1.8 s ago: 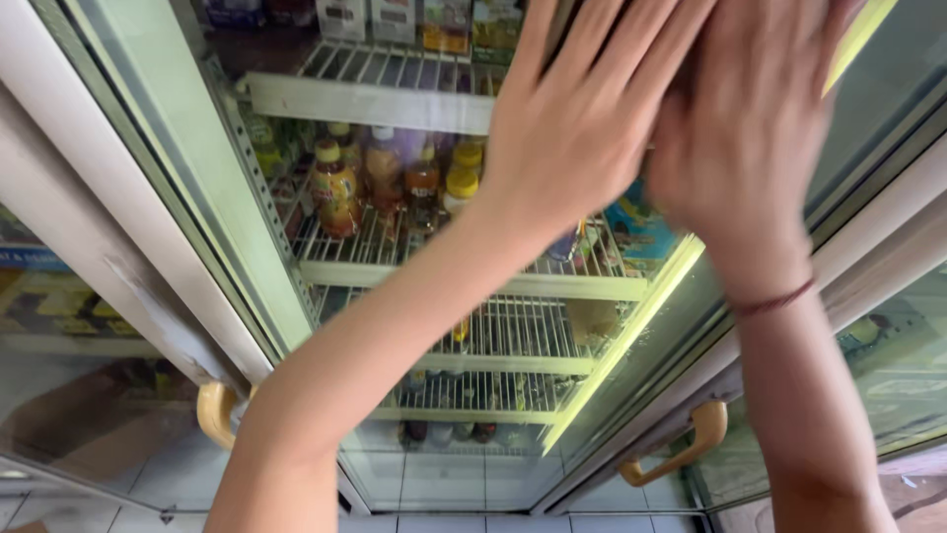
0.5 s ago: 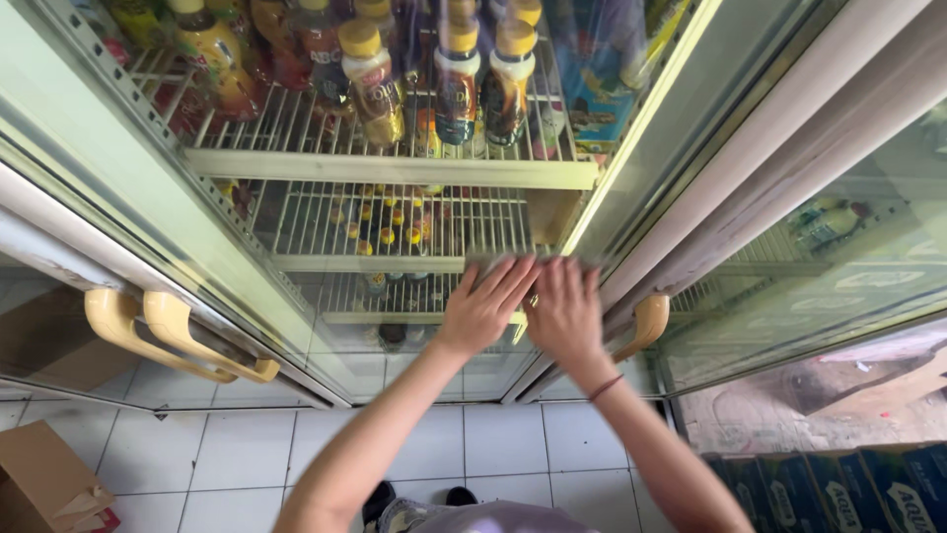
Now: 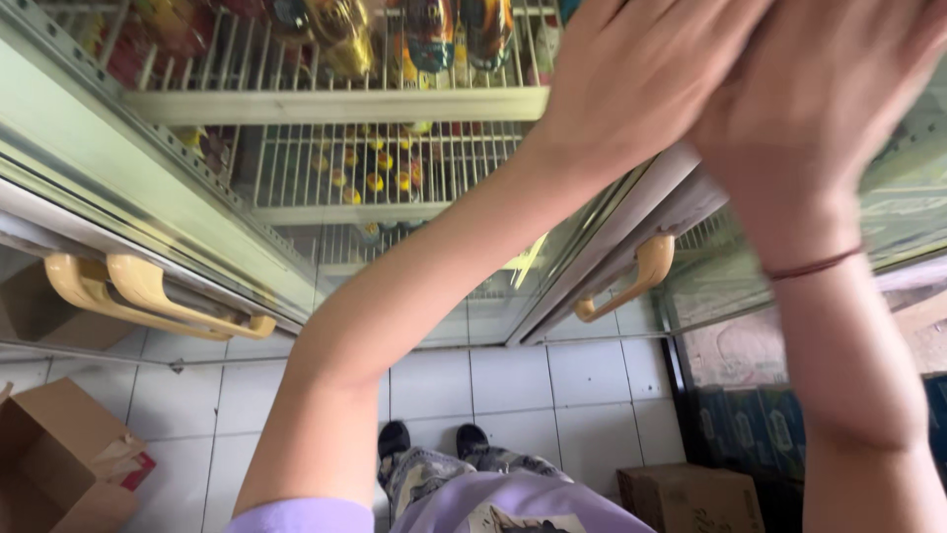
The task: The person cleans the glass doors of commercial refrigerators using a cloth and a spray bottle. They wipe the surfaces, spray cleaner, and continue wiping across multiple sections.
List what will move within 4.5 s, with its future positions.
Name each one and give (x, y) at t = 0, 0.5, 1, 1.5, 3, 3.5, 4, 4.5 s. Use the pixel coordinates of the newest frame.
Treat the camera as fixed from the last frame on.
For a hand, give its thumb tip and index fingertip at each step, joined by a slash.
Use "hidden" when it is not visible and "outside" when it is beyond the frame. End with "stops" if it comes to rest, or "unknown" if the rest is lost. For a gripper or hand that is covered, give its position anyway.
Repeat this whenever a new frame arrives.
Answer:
plain grey-brown cloth: (521, 268) (510, 284) (459, 291) (413, 296) (389, 326) (369, 334) (515, 342) (711, 279)
left hand: (683, 67)/outside (502, 295)/(520, 272) (453, 187)/(470, 154) (405, 324)/(407, 298) (400, 335)/(384, 325) (446, 328)/(364, 318) (525, 356)/(553, 346) (684, 308)/(735, 296)
right hand: (720, 61)/outside (516, 315)/(524, 280) (485, 198)/(532, 150) (420, 333)/(411, 302) (417, 351)/(398, 332) (513, 373)/(504, 372) (601, 373)/(629, 364) (604, 353)/(647, 350)

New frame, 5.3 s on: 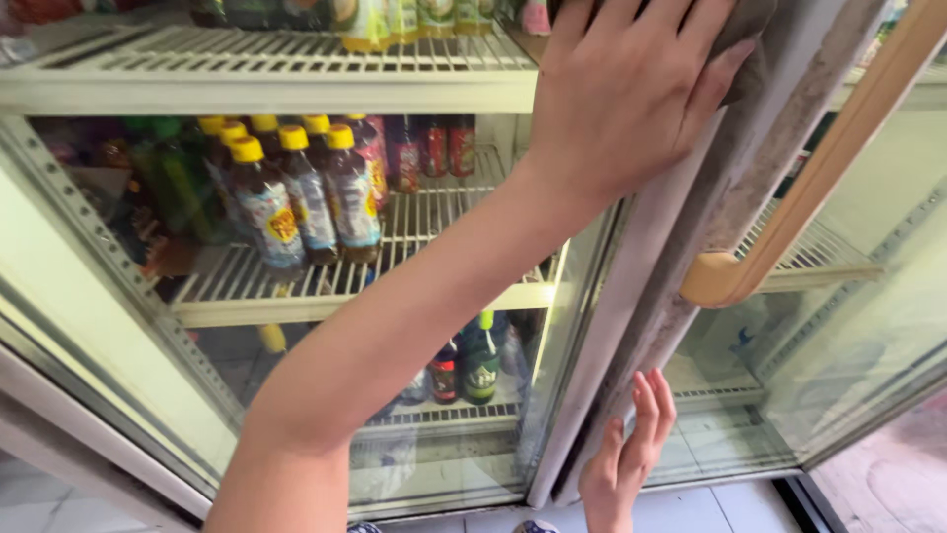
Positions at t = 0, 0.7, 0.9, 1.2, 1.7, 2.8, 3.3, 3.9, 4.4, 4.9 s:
plain grey-brown cloth: (688, 33) (597, 411) (567, 302) (501, 302) hidden (154, 451) (88, 430) (32, 394) (204, 511) (222, 502)
left hand: (740, 47)/outside (572, 424)/(621, 418) (567, 340)/(603, 320) (494, 339)/(529, 315) (311, 290)/(337, 251) (173, 459)/(193, 438) (116, 452)/(111, 423) (43, 431)/(28, 418) outside/(234, 507) (247, 520)/(276, 492)
right hand: (620, 416)/(638, 376) (637, 461)/(639, 426) (593, 454)/(593, 424) (522, 452)/(520, 421) (414, 464)/(409, 439) (293, 502)/(286, 477) (229, 526)/(220, 498) outside/(217, 519) (296, 518)/(296, 486) (323, 524)/(326, 496)

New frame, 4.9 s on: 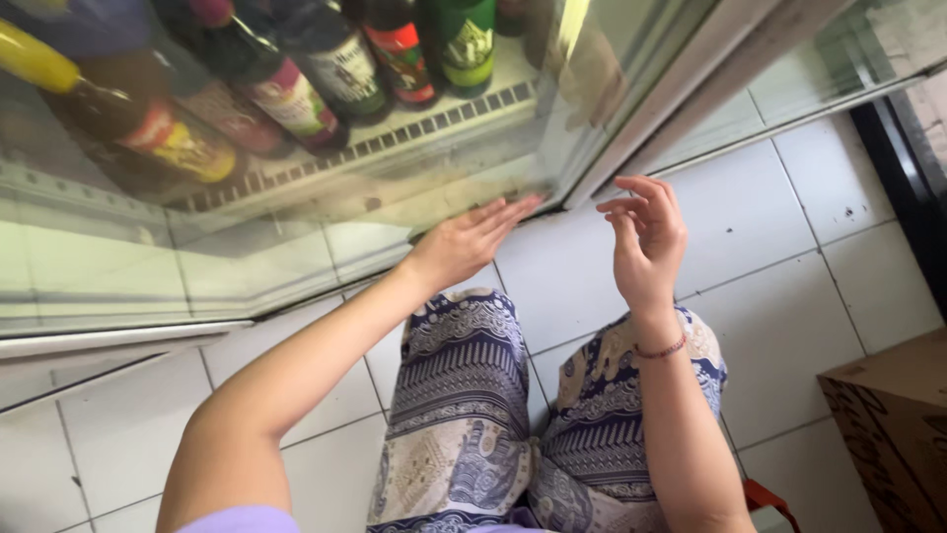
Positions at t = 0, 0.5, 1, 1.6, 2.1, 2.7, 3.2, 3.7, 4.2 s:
plain grey-brown cloth: (459, 227) (485, 234) (504, 239) outside outside outside outside outside outside
left hand: (496, 234)/(513, 201) (516, 69)/outside (535, 265)/(546, 252) outside unknown
right hand: (619, 212)/(617, 185) (644, 202)/(643, 176) (687, 250)/(691, 230) outside outside outside outside outside outside

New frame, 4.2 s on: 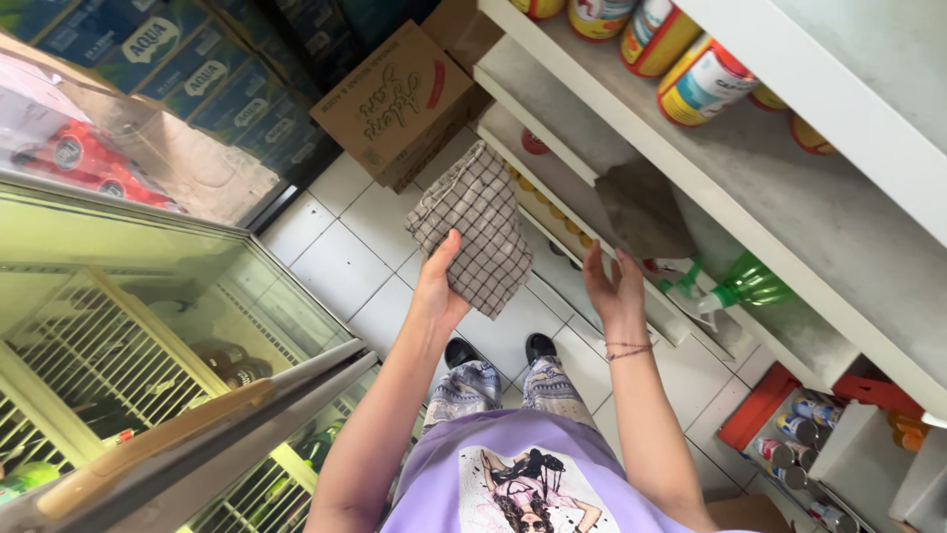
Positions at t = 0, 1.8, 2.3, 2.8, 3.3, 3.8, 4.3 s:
grey checkered cloth: (473, 230) hidden hidden hidden hidden hidden outside

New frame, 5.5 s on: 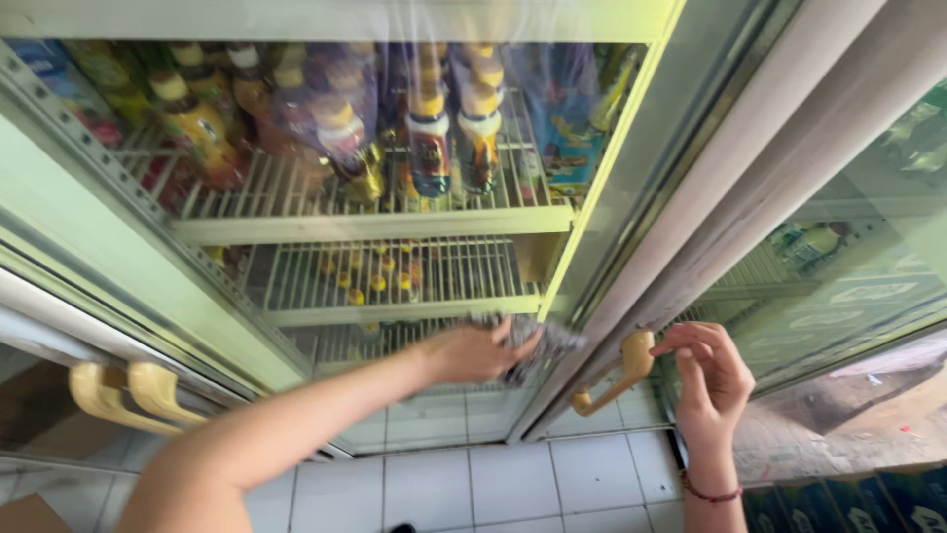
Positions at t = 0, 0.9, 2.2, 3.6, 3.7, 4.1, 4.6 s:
grey checkered cloth: (525, 348) (478, 277) (312, 375) (385, 406) (350, 356) (471, 352) (415, 398)
left hand: (502, 339)/(544, 331) (429, 278)/(479, 267) (337, 391)/(329, 372) (393, 406)/(415, 396) (354, 368)/(369, 355) (460, 372)/(482, 359) (397, 409)/(402, 402)
right hand: (684, 339)/(677, 323) (551, 389)/(544, 380) (423, 409)/(416, 401) (485, 415)/(486, 406) (487, 415)/(488, 406) (483, 426)/(483, 417) (460, 436)/(458, 425)

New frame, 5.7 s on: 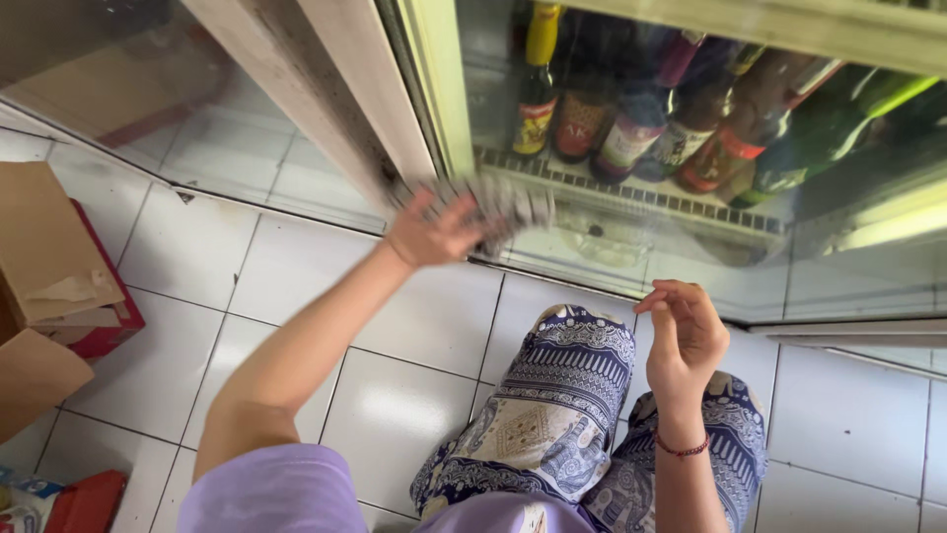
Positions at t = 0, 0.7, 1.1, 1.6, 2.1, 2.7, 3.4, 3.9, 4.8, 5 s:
grey checkered cloth: (481, 210) (578, 139) (538, 281) (635, 280) (822, 126) (679, 317) outside outside outside outside
left hand: (469, 245)/(492, 225) (566, 237)/(601, 217) (537, 299)/(558, 301) (645, 297)/(687, 294) (783, 201)/(910, 185) (665, 329)/(684, 343) outside outside outside outside
right hand: (660, 302)/(656, 286) (669, 357)/(667, 346) (679, 368)/(675, 357) (735, 383)/(734, 371) (773, 382)/(771, 368) (814, 421)/(824, 408) outside outside outside outside

